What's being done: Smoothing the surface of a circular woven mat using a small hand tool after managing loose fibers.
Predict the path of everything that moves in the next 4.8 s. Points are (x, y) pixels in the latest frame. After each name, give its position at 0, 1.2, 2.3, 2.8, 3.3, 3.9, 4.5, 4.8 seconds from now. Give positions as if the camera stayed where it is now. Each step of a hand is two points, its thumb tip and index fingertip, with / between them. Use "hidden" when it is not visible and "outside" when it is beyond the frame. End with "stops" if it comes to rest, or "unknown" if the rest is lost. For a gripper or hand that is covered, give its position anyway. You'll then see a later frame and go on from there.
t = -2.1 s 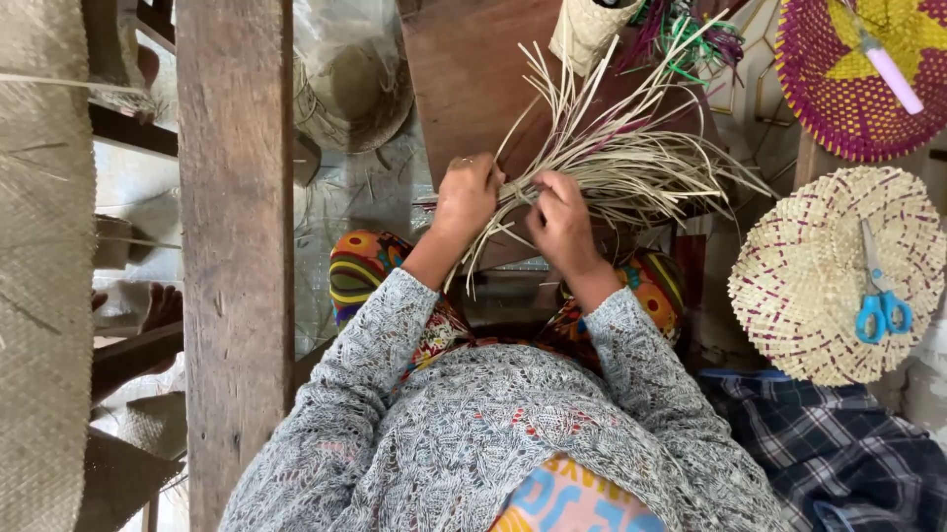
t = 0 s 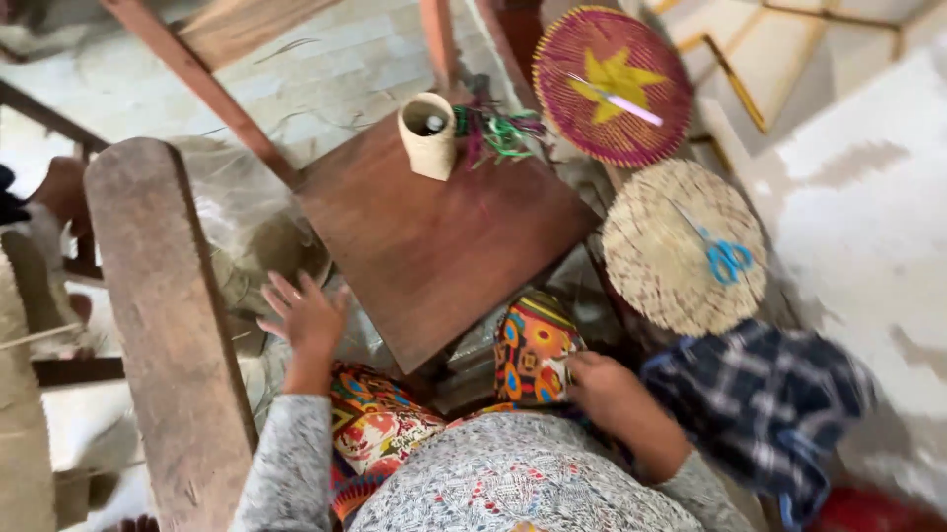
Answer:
small woven straw cup: (429, 136) (445, 229) (334, 203) (358, 190) (321, 163) stops
green and purple fiber scraps: (496, 133) (496, 133) (461, 157) (629, 409) hidden hidden hidden hidden
cream round woven mat: (684, 248) (684, 248) (684, 248) (684, 248) (684, 248) (684, 248) (667, 252) (544, 296)
blue-handled scissors: (716, 248) (716, 248) (716, 248) (716, 248) (716, 248) (708, 245) (687, 216) (677, 202)
left hand: (355, 284)/(323, 267) (450, 249)/(423, 200) (369, 215)/(311, 207) (381, 217)/(331, 196) (357, 189)/(299, 173) (341, 207)/(281, 181) (623, 262)/(615, 231) (483, 303)/(491, 271)
right hand: (583, 391)/(554, 362) (471, 216)/(469, 216) (481, 175)/(491, 170) (632, 439)/(649, 404) unknown

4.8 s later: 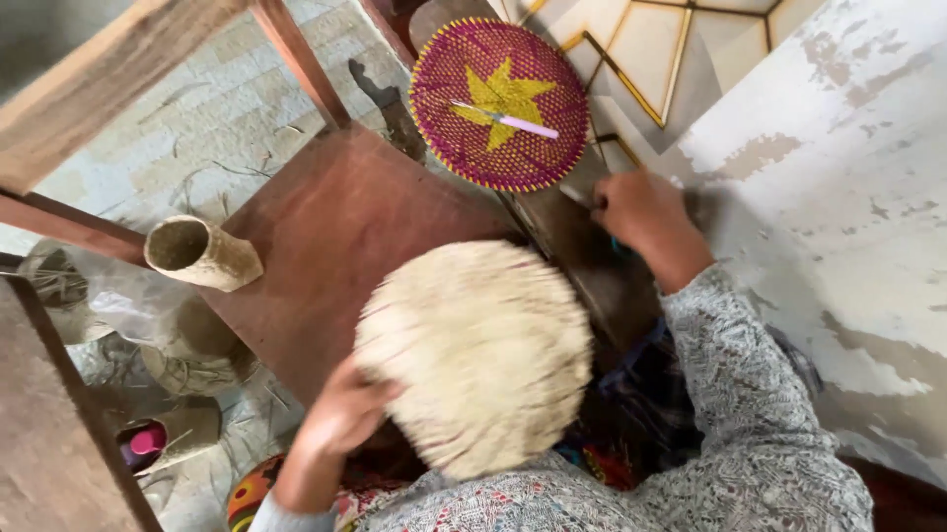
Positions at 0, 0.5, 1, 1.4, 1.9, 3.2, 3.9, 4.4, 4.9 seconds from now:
cream round woven mat: (473, 358) (338, 351) (348, 356) (346, 397) (318, 392) (285, 365) (337, 344) (347, 332) (352, 301)
magenta woven mat with yellow star: (499, 103) (499, 103) (499, 103) (501, 116) (381, 266) (441, 309) (447, 267) (451, 244) (478, 315)
blue-handled scissors: (598, 216) (607, 219) (617, 222) stops
pink-handled knife: (515, 121) (506, 129) (626, 279) (633, 280) (641, 281) stops
small white and black bottle-shaped tool: hidden hidden hidden hidden (492, 319) (535, 311) (531, 302) (531, 292) (516, 311)
left hand: (406, 387)/(411, 344) (302, 412)/(265, 417) (322, 415)/(276, 421) (318, 458)/(280, 457) (294, 471)/(275, 456) (259, 433)/(244, 411) (373, 361)/(333, 323) (393, 348)/(358, 316) (295, 326)/(270, 313)
right hand: (600, 211)/(604, 209) (528, 134)/(538, 147) (634, 281)/(650, 279) (516, 175)/(516, 174) (453, 275)/(468, 281) (505, 288)/(504, 268) (516, 264)/(516, 251) (527, 255)/(531, 243) (489, 282)/(491, 264)

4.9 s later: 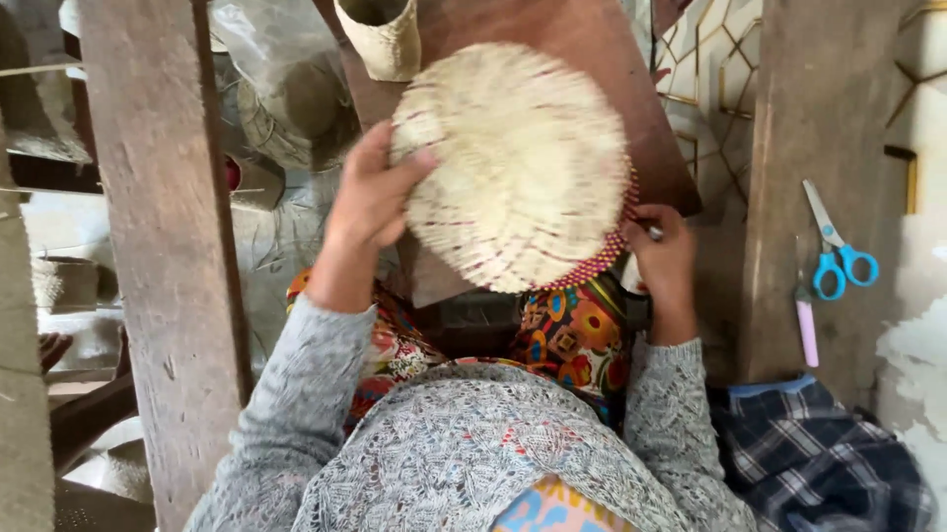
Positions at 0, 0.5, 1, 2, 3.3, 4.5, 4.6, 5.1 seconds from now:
cream round woven mat: (509, 166) (537, 193) (535, 199) (515, 207) (497, 178) stops
magenta woven mat with yellow star: (604, 251) (587, 271) (589, 274) (596, 248) (858, 34) (818, 66) stops
small white and black bottle-shaped tool: (636, 267) (639, 263) (640, 263) (628, 266) (866, 186) (560, 183) (555, 191) (547, 129)
left hand: (442, 158)/(424, 128) (483, 188)/(460, 139) (565, 258)/(562, 191) (557, 320)/(573, 242) (464, 260)/(471, 224) (530, 230)/(515, 178) (542, 224)/(512, 163) (548, 222)/(519, 155)
right hand: (629, 223)/(641, 206) (624, 222)/(629, 211) (623, 223)/(629, 209) (604, 233)/(610, 217) (920, 137)/outside (568, 150)/(566, 152) (571, 153)/(558, 174) (558, 89)/(548, 121)

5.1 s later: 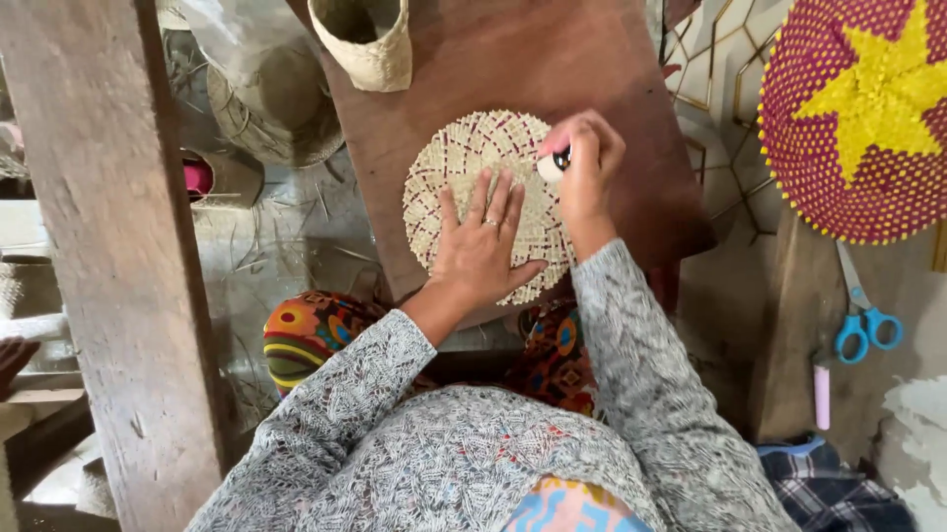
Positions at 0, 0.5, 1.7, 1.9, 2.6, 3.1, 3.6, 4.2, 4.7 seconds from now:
cream round woven mat: (496, 205) (496, 205) (496, 205) (483, 202) (485, 209) (475, 204) stops
small white and black bottle-shaped tool: (553, 166) (555, 166) (543, 154) (556, 209) (550, 234) (552, 216) (521, 125) (518, 117) (531, 122)
left hand: (549, 261)/(520, 184) (547, 263)/(521, 184) (534, 213)/(534, 165) (515, 225)/(529, 178) (508, 145)/(519, 121) (526, 214)/(506, 163) (527, 219)/(511, 160) (545, 223)/(526, 151) (545, 225)/(528, 153)
right hand: (569, 122)/(555, 156) (567, 129)/(550, 163) (558, 111)/(540, 142) (573, 170)/(549, 198) (566, 204)/(542, 226) (587, 179)/(553, 203) (532, 78)/(516, 108) (535, 73)/(512, 102) (553, 72)/(527, 102)

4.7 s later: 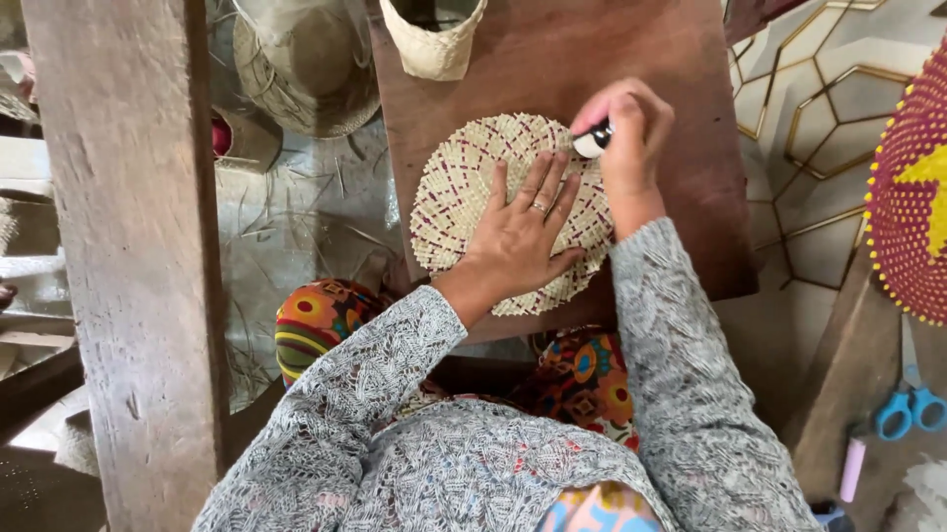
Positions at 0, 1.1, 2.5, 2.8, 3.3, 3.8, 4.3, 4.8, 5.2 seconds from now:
cream round woven mat: (512, 213) (509, 211) (489, 216) (489, 216) (489, 216) (489, 216) (489, 216) (492, 214) (504, 226)
small white and black bottle-shaped tool: (592, 140) (583, 141) (555, 225) (553, 186) (560, 227) (560, 199) (560, 195) (558, 190) (569, 283)
left hand: (589, 251)/(580, 171) (581, 262)/(586, 185) (559, 259)/(533, 186) (565, 266)/(531, 184) (565, 281)/(537, 189) (566, 280)/(538, 184) (565, 280)/(538, 187) (550, 293)/(544, 194) (559, 293)/(538, 207)
right hand: (626, 92)/(590, 119) (601, 100)/(574, 134) (578, 182)/(551, 208) (576, 151)/(548, 177) (582, 185)/(557, 212) (587, 163)/(560, 187) (583, 161)/(559, 187) (580, 153)/(557, 181) (597, 252)/(561, 265)

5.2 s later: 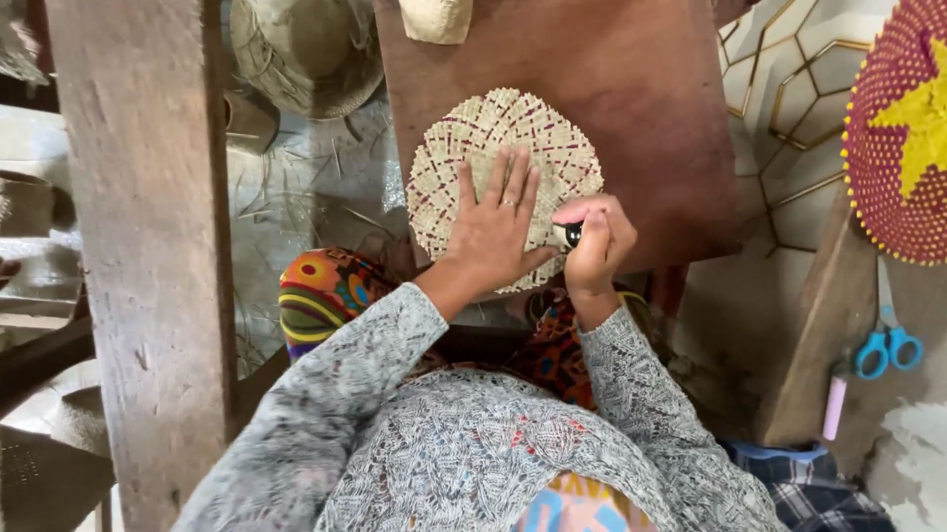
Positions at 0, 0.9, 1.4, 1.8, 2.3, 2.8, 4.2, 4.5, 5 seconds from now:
cream round woven mat: (505, 188) (496, 178) (514, 194) (514, 194) (517, 190) (539, 175) (539, 175) (539, 175) (542, 187)
small white and black bottle-shaped tool: (568, 233) (561, 167) (553, 264) (569, 168) (590, 189) (568, 257) (551, 258) (544, 218) (572, 202)
left hand: (558, 252)/(537, 169) (548, 259)/(543, 168) (540, 265)/(506, 185) (539, 262)/(507, 185) (535, 266)/(516, 185) (555, 267)/(521, 182) (554, 271)/(525, 180) (551, 269)/(523, 180) (524, 260)/(533, 173)
right hand: (595, 201)/(561, 218) (584, 132)/(562, 160) (585, 234)/(550, 249) (597, 140)/(567, 163) (624, 156)/(595, 179) (597, 235)/(569, 251) (571, 217)/(542, 240) (558, 188)/(537, 211) (590, 158)/(569, 179)

